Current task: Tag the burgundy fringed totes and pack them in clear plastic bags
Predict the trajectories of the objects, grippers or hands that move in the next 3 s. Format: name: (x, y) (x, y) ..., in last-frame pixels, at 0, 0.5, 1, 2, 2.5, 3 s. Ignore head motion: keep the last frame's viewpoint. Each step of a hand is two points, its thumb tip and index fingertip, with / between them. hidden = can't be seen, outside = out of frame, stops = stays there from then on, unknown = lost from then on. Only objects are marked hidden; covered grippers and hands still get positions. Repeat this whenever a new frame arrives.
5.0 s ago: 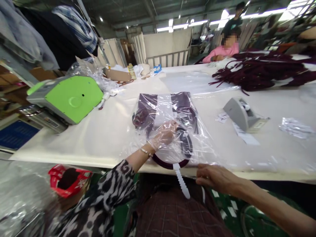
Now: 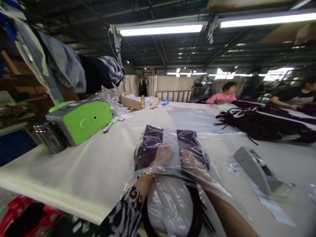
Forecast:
left hand: (171, 153)/(171, 146) (155, 150)/(154, 144) (156, 152)/(158, 147) (157, 152)/(157, 147) (150, 154)/(149, 148) (151, 169)/(148, 159)

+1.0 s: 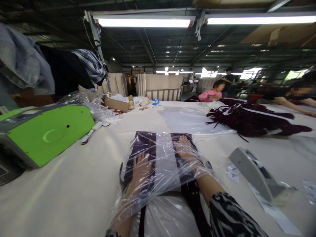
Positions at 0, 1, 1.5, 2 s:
burgundy fringed tote in clear plastic bag: (165, 168) (167, 169) (168, 175) (170, 179)
left hand: (149, 163)/(150, 156) (150, 163)/(149, 156) (142, 168)/(139, 160) (143, 191)/(139, 177)

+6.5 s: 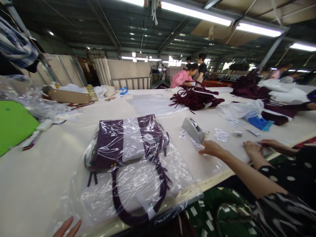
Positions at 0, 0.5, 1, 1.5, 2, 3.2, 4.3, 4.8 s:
white barcode label sheet: (197, 145) (195, 143) (194, 147) (193, 160) (155, 181) (104, 181) hidden hidden
right hand: (201, 151)/(204, 148) (202, 148)/(200, 147) (201, 149)/(201, 148) (197, 152)/(198, 155) (158, 174)/(160, 176) (106, 180)/(111, 180) (111, 128)/(114, 126) (114, 131)/(117, 130)

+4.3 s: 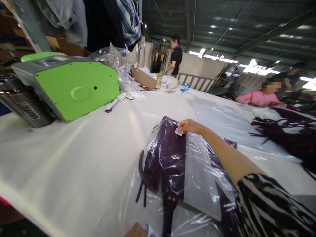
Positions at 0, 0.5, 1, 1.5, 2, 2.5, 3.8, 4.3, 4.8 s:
white barcode label sheet: hidden hidden (143, 232) outside hidden hidden hidden hidden hidden
right hand: (177, 131)/(179, 130) (174, 134)/(176, 133) (177, 136)/(182, 128) outside unknown

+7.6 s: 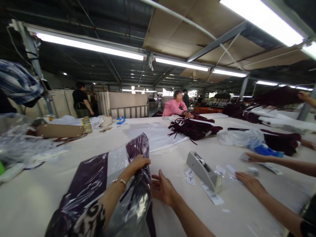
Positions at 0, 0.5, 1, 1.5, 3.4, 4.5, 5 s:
burgundy fringed tote in clear plastic bag: (114, 184) (136, 198) (134, 202) (128, 207) (120, 233) (116, 215) (127, 208)
left hand: (155, 163)/(150, 164) (178, 227)/(172, 206) outside/(77, 229) outside outside outside unknown

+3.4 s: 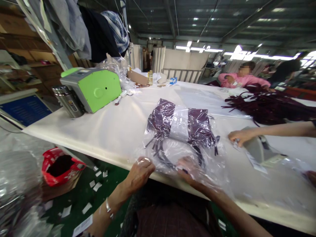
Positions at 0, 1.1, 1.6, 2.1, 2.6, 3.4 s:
burgundy fringed tote in clear plastic bag: (180, 132) (177, 125) (180, 128) (180, 128) (179, 128) (179, 126)
small white barcode sticker: (83, 226) (97, 211) (111, 205) (123, 200) (114, 210) (74, 219)
left hand: (154, 168)/(155, 170) (156, 158)/(157, 155) (153, 166)/(153, 154) (178, 165)/(177, 153) (164, 159)/(162, 146) (129, 142)/(124, 137)

